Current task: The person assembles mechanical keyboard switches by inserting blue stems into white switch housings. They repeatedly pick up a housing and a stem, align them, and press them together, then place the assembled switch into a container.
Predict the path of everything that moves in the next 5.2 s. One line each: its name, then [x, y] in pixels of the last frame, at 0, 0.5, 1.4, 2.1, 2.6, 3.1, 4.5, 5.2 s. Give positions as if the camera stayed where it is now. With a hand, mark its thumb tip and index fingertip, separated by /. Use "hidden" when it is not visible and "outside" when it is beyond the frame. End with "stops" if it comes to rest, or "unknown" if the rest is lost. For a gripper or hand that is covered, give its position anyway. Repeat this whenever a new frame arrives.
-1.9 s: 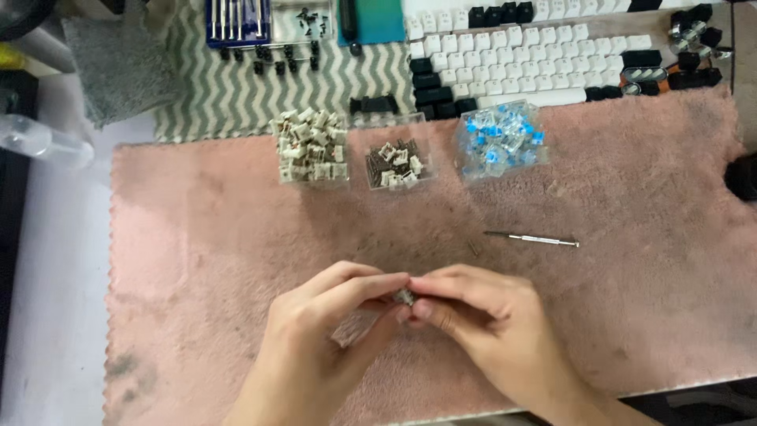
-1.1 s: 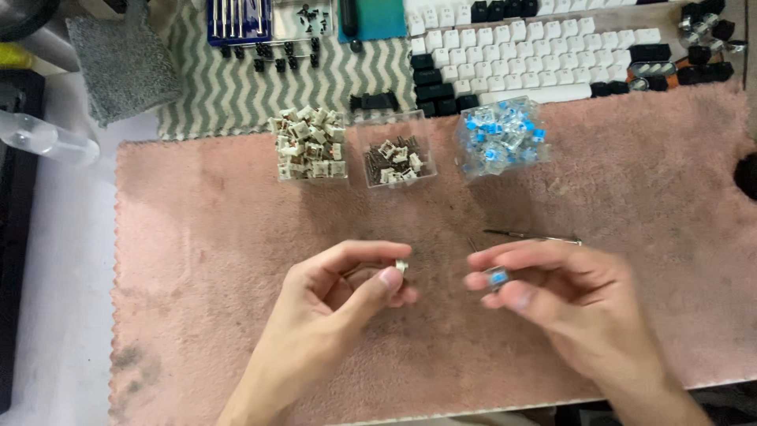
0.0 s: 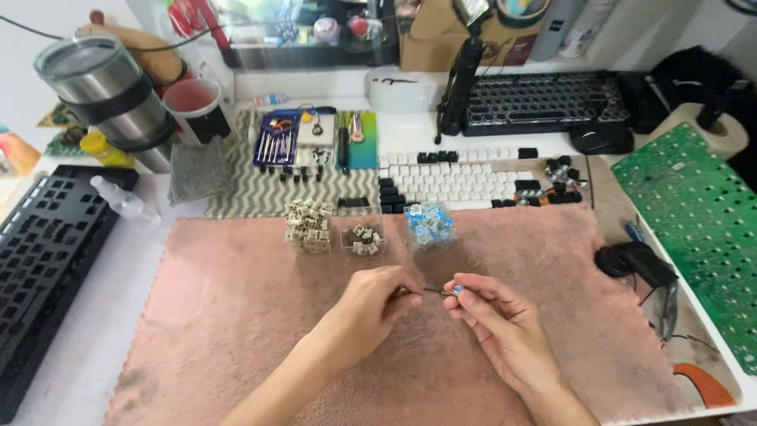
blue stem in clear switch top: [457, 290] hidden hidden hidden [375, 324] [385, 320] [412, 305] [406, 319]
small metal switch spring: hidden [393, 319] [360, 318] [350, 322] [354, 326] [349, 322] [359, 323] [361, 335]
left hand: [419, 298]/[414, 300] [370, 306]/[382, 315] [347, 328]/[348, 322] [349, 341]/[341, 321] [353, 342]/[344, 326] [351, 344]/[340, 322] [363, 339]/[364, 318] [364, 350]/[369, 317]
right hand: [466, 300]/[457, 281] [424, 321]/[418, 312] [377, 323]/[372, 320] [370, 333]/[363, 327] [367, 332]/[362, 316] [385, 331]/[383, 312] [422, 318]/[406, 293] [410, 332]/[404, 309]

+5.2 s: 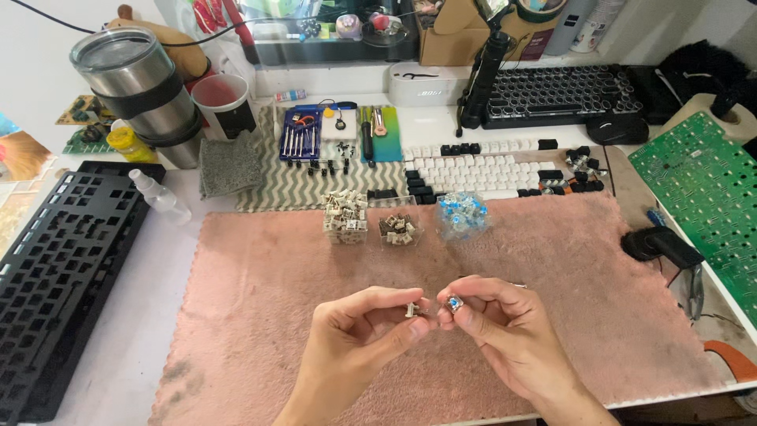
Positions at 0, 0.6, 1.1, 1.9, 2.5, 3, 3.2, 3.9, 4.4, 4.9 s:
white switch bottom housing: [412, 310] [411, 309] [412, 309] [410, 308] [408, 307] [408, 305] [409, 306] [414, 312] [419, 320] [417, 326]
blue stem in clear switch top: [454, 303] [454, 305] [458, 302] [461, 297] [463, 291] [452, 299] [452, 299] [441, 316] [438, 317] [432, 328]
left hand: [424, 330]/[426, 298] [423, 328]/[419, 304] [422, 327]/[420, 305] [418, 326]/[415, 302] [418, 326]/[413, 300] [416, 324]/[413, 299] [418, 323]/[413, 301] [428, 333]/[418, 306] [431, 337]/[421, 307] [416, 333]/[418, 315]
right hand: [459, 315]/[452, 293] [458, 316]/[460, 296] [466, 312]/[470, 302] [472, 306]/[462, 286] [475, 296]/[462, 280] [462, 310]/[451, 288] [464, 311]/[461, 287] [452, 332]/[464, 325] [447, 333]/[457, 322] [440, 338]/[446, 319]

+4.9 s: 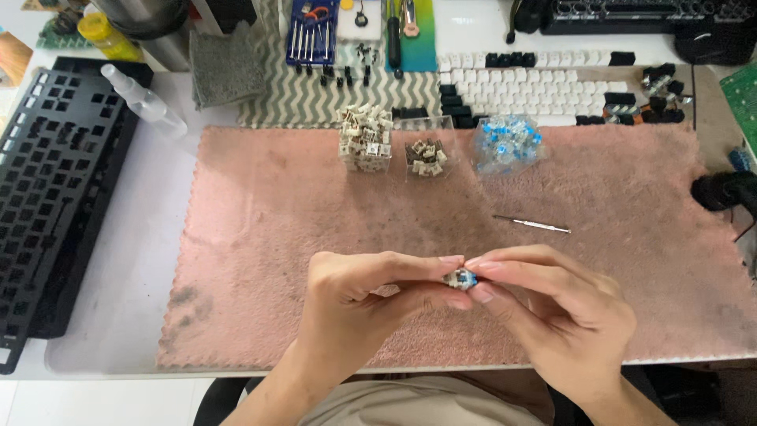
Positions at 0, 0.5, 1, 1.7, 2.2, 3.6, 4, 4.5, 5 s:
white switch bottom housing: [453, 279] [456, 282] [460, 288] [466, 299] [467, 278] [457, 265] [456, 257] [458, 257] [464, 263]
blue stem in clear switch top: [467, 279] [468, 281] [472, 285] [476, 295] [473, 274] [475, 274] [470, 266] [473, 262] [473, 258]
left hand: [450, 287]/[455, 267] [462, 307]/[448, 269] [447, 296]/[457, 273] [452, 309]/[467, 285] [464, 293]/[473, 266] [460, 281]/[460, 251] [456, 278]/[460, 250] [462, 271]/[460, 247] [449, 265]/[458, 257]
right hand: [475, 291]/[485, 271] [475, 288]/[476, 274] [481, 291]/[481, 277] [484, 302]/[482, 287] [478, 293]/[485, 277] [478, 296]/[501, 268] [479, 277]/[476, 252] [476, 272]/[473, 249] [478, 272]/[472, 255]

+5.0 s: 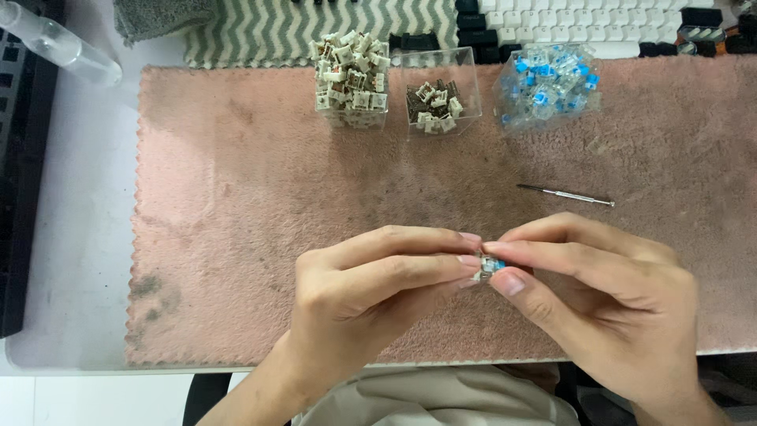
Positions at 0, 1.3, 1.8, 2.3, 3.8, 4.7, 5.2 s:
white switch bottom housing: [481, 270] [474, 291] [468, 283] [462, 280] [474, 313] [474, 292] [461, 272]
blue stem in clear switch top: [494, 264] hidden hidden hidden [472, 300] [471, 280] hidden
left hand: [462, 279]/[476, 272] [451, 284]/[476, 259] [448, 274]/[463, 220] [460, 289]/[458, 239] [445, 314]/[461, 301] [435, 304]/[455, 293] [444, 279]/[452, 265]
right hand: [499, 275]/[491, 253] [488, 306]/[488, 282] [485, 299]/[488, 274] [467, 302]/[465, 268] [498, 310]/[492, 303] [491, 286]/[488, 285] [473, 283]/[473, 253]

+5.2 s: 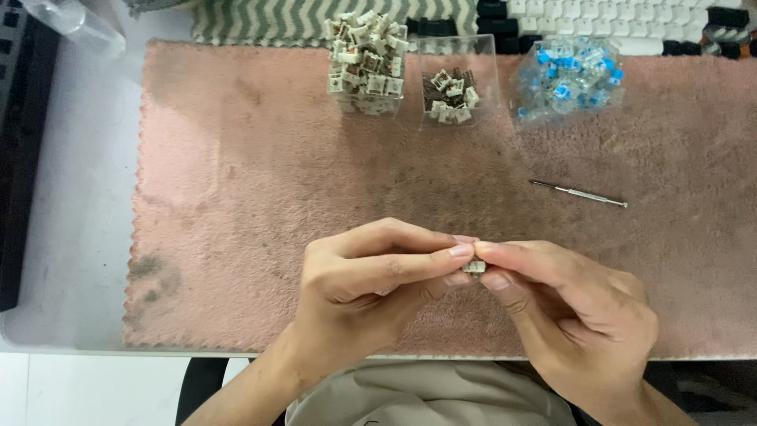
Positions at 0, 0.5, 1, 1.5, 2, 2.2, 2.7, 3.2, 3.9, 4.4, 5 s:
white switch bottom housing: [474, 267] [474, 277] [474, 255] [469, 271] [468, 281] [467, 279] [468, 282] [477, 282] [484, 269] [477, 276] [461, 275]
blue stem in clear switch top: hidden hidden hidden [469, 258] [466, 270] [465, 270] [470, 270] [475, 269] [471, 268] [466, 275] [454, 276]
left hand: [457, 274]/[468, 260] [462, 288]/[459, 285] [465, 268]/[472, 242] [458, 276]/[458, 255] [448, 285]/[452, 271] [449, 278]/[453, 270] [449, 281]/[461, 280] [464, 279]/[468, 277] [473, 279]/[473, 253] [464, 283]/[467, 257] [440, 288]/[455, 264]
right hand: [485, 279]/[487, 249] [485, 281]/[480, 265] [489, 263]/[491, 243] [481, 279]/[485, 253] [485, 289]/[477, 268] [480, 284]/[471, 267] [488, 272]/[476, 272] [499, 299]/[489, 272] [491, 288]/[486, 265] [484, 287]/[479, 267] [468, 277]/[482, 291]

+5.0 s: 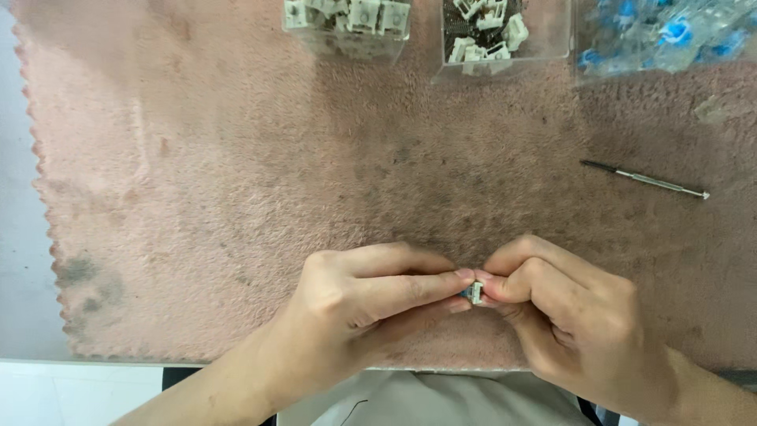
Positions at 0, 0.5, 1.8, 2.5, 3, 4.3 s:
white switch bottom housing: [477, 292] [479, 289] [491, 193] [498, 193] [503, 193] [513, 217]
blue stem in clear switch top: [467, 292] [467, 288] [471, 184] [473, 191] [477, 195] [504, 216]
small metal switch spring: hidden hidden hidden [489, 194] [492, 194] [510, 217]
left hand: [449, 316]/[471, 286] [459, 305]/[478, 278] [471, 215]/[491, 139] [482, 216]/[494, 144] [489, 219]/[496, 147] [502, 239]/[489, 125]
right hand: [485, 290]/[502, 308] [486, 300]/[489, 283] [492, 212]/[495, 178] [497, 213]/[499, 181] [517, 204]/[490, 178] [531, 222]/[496, 206]

